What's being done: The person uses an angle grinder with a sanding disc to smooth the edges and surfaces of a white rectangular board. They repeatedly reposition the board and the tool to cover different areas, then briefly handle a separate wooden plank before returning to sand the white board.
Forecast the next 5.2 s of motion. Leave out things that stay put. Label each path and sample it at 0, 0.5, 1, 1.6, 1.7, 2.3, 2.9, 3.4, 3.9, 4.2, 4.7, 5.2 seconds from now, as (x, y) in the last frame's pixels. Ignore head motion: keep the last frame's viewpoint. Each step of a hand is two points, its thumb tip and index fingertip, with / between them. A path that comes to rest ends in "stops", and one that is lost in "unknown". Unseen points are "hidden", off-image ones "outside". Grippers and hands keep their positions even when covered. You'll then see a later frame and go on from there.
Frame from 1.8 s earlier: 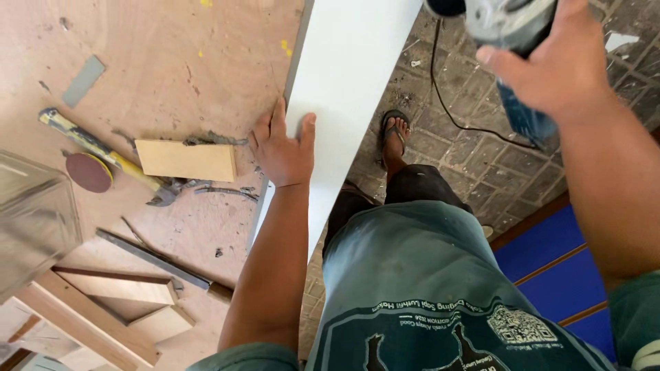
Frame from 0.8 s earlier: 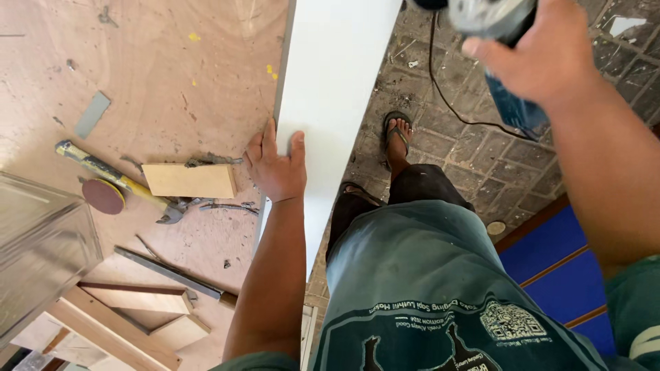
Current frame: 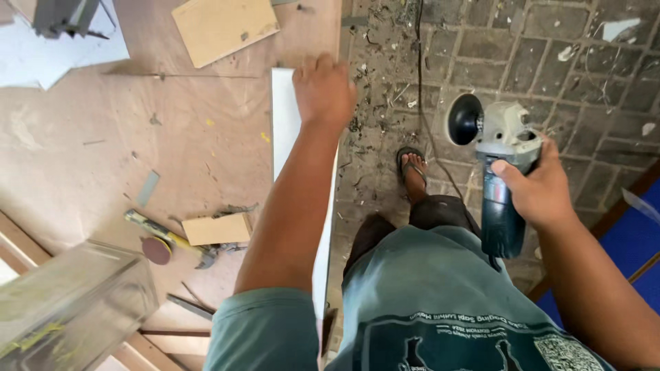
white rectangular board: (294, 155) (321, 211) (327, 208) (327, 202) (328, 202) (327, 203) (329, 205) (329, 208) (308, 233) (316, 232) (320, 232) (261, 265)
angle grinder with sanding disc: (503, 165) (475, 181) (438, 173) (431, 169) (428, 167) (425, 165) (427, 169) (434, 168) (484, 188) (505, 168) (539, 174) (591, 193)
left hand: (352, 87)/(340, 77) (303, 141)/(282, 129) (313, 150)/(288, 137) (313, 150)/(288, 138) (313, 150)/(288, 137) (313, 151)/(285, 136) (314, 152)/(285, 136) (314, 152)/(286, 135) (312, 278)/(321, 281) (311, 295)/(334, 293) (315, 290)/(326, 279) (242, 317)/(250, 297)
right hand: (496, 162)/(526, 134) (472, 166)/(481, 145) (435, 161)/(426, 146) (423, 157)/(418, 138) (422, 156)/(417, 138) (420, 156)/(418, 138) (421, 159)/(419, 141) (422, 157)/(427, 143) (479, 171)/(473, 156) (502, 153)/(487, 153) (543, 159)/(517, 148) (603, 182)/(566, 169)

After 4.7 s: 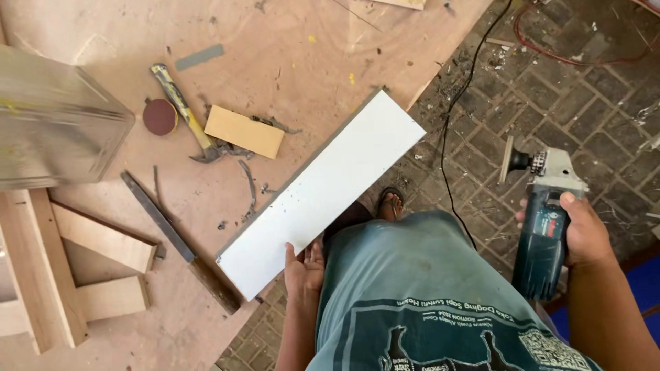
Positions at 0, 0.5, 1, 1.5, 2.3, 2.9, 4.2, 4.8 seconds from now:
white rectangular board: (322, 194) (284, 173) (312, 82) (306, 77) (347, 120) (344, 124) stops
angle grinder with sanding disc: (549, 211) (568, 249) (560, 291) (479, 221) (422, 208) (448, 184) (472, 163) (415, 215)
left hand: (287, 243)/(300, 240) (243, 205)/(249, 199) (255, 66)/(262, 91) (345, 96)/(306, 67) (355, 108)/(322, 83) (353, 109)/(326, 84) (348, 111)/(311, 83) (348, 111)/(310, 80)
right hand: (563, 196)/(537, 189) (584, 240)/(554, 227) (577, 278)/(582, 256) (465, 243)/(502, 209) (420, 234)/(443, 189) (436, 206)/(469, 168) (454, 179)/(490, 144) (416, 242)/(436, 196)

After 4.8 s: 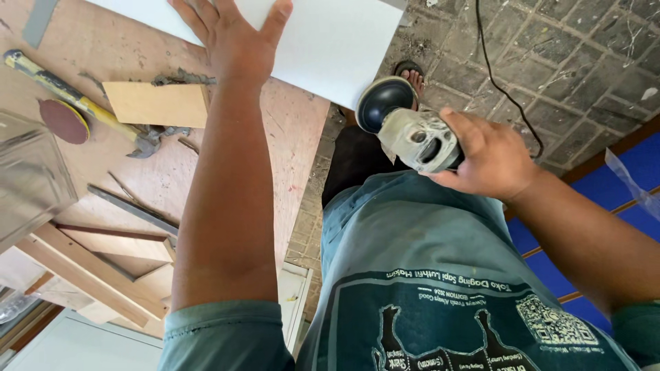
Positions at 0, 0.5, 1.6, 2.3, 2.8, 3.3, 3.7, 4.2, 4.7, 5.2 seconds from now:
white rectangular board: (284, 31) (257, 11) outside outside outside outside outside outside outside outside
angle grinder with sanding disc: (423, 142) (458, 87) (556, 71) (498, 54) (494, 44) (494, 32) (495, 30) (491, 40) (502, 20) (584, 83)
left hand: (285, 7)/outside (285, 4)/outside outside outside outside outside outside outside outside (359, 99)/(376, 105)
right hand: (431, 175)/(448, 107) (451, 125)/(490, 49) (546, 76)/(593, 35) (502, 48)/outside (494, 42)/outside (493, 32)/outside (494, 24)/outside (488, 41)/outside (498, 18)/outside (596, 65)/(609, 38)

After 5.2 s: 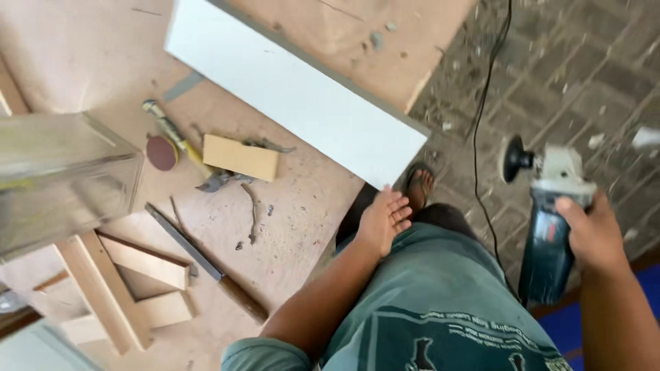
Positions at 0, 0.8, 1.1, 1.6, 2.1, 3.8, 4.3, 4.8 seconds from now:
white rectangular board: (294, 93) (240, 115) (347, 106) (366, 132) (332, 88) hidden hidden (414, 146)
angle grinder with sanding disc: (554, 211) (606, 228) (631, 256) (626, 334) (595, 337) (511, 196) (528, 181) (517, 185)
left hand: (387, 186)/(397, 193) (266, 186)/(266, 187) (252, 179)/(250, 188) (293, 104)/(276, 98) (288, 41)/(261, 17) unknown
right hand: (560, 200)/(570, 184) (618, 219)/(635, 205) (646, 257)/outside (655, 331)/(647, 319) (614, 339)/(620, 319) (507, 230)/(537, 179) (516, 215)/(558, 165) (510, 219)/(545, 170)

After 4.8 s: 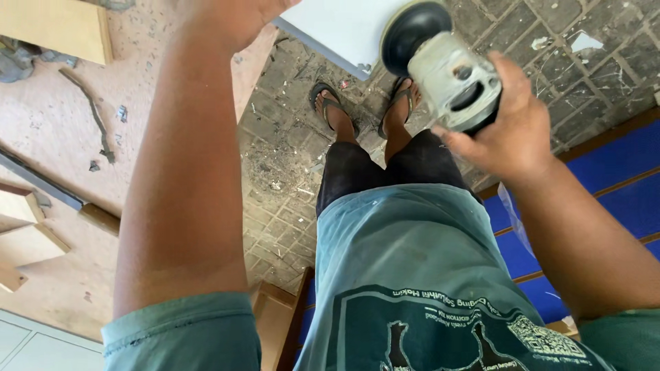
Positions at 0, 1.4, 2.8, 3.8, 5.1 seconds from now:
white rectangular board: (330, 15) outside outside outside outside
angle grinder with sanding disc: (457, 85) (475, 65) (510, 54) (500, 41) (458, 193)
left hand: outside (291, 3)/outside (292, 14)/outside (281, 22)/outside (328, 42)/outside
right hand: (440, 130)/(495, 62) (455, 110)/(518, 37) (518, 38)/(513, 7) (508, 26)/outside (479, 189)/(498, 174)

